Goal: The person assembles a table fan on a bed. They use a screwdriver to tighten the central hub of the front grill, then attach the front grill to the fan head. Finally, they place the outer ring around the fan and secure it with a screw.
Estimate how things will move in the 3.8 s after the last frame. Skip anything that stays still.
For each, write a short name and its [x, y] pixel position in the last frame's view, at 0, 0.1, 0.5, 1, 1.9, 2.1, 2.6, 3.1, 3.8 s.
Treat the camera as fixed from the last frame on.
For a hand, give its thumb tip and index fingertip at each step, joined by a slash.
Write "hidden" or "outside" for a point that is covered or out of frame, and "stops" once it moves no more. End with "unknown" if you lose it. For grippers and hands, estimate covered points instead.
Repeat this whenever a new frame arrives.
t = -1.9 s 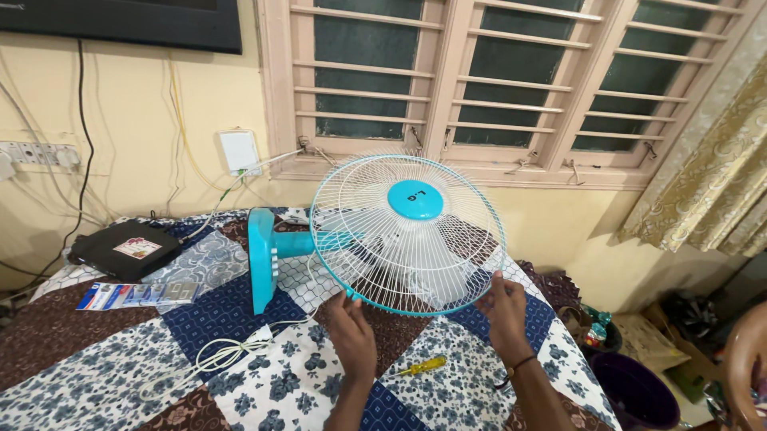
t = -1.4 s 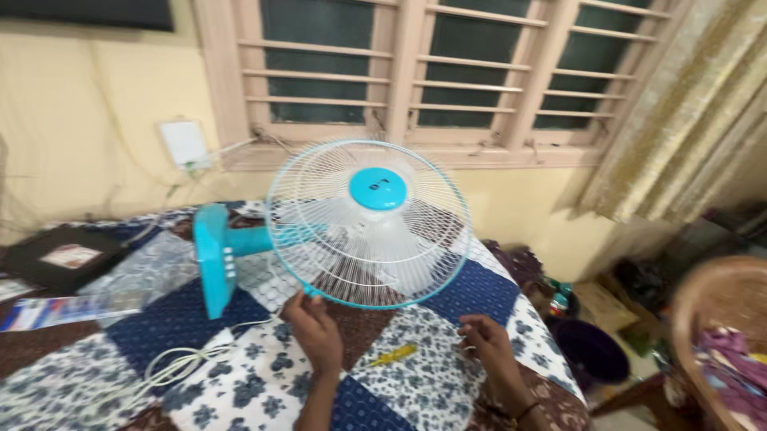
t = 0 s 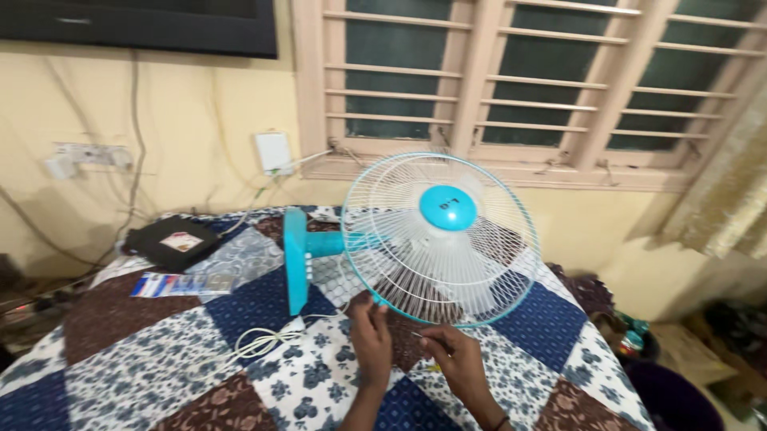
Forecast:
small metal screw: [417, 335] [406, 327] [405, 309] [396, 296] hidden hidden hidden hidden hidden
left hand: [379, 305]/[370, 298] [379, 305]/[370, 303] [385, 295]/[378, 295] [385, 291]/[383, 288] stops
right hand: [423, 341]/[422, 334] [414, 337]/[412, 332] [410, 320]/[410, 311] [402, 306]/[402, 297] [395, 300]/[400, 297] [394, 299]/[395, 295] [395, 304]/[395, 297] stops

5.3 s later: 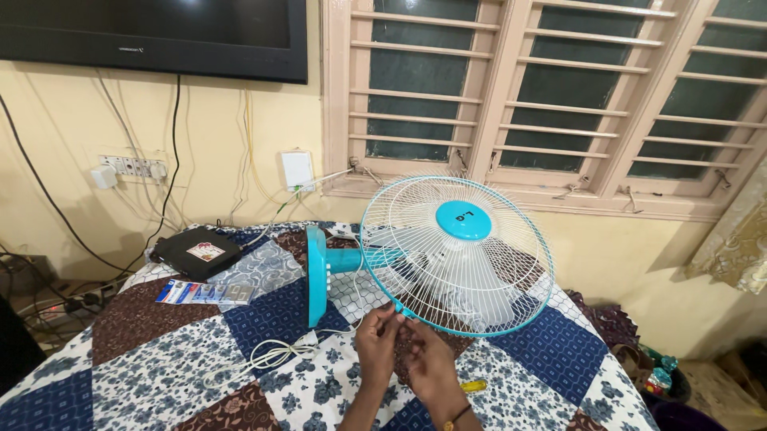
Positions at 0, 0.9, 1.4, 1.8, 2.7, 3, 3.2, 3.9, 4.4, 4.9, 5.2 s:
yellow-handled screwdriver: [469, 387] [469, 387] [469, 387] [469, 387] [466, 390] [460, 352] [452, 342] [448, 338] stops
right hand: [418, 325]/[410, 326] [415, 323]/[406, 334] [417, 327]/[411, 331] [412, 327]/[403, 335] [470, 398]/[468, 394] [462, 369]/[456, 362] [456, 355]/[452, 342] [452, 351]/[448, 337] stops

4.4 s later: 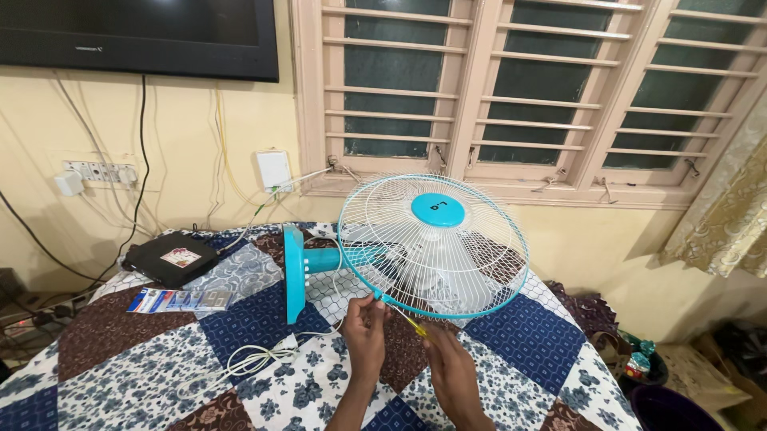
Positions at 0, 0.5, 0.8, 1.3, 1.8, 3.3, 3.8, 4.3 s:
right hand: [429, 345]/[423, 327] [424, 344]/[421, 328] [423, 344]/[421, 328] [423, 345]/[422, 324] [426, 336]/[417, 332] [418, 332]/[406, 352] [410, 337]/[413, 344] [417, 336]/[421, 333]

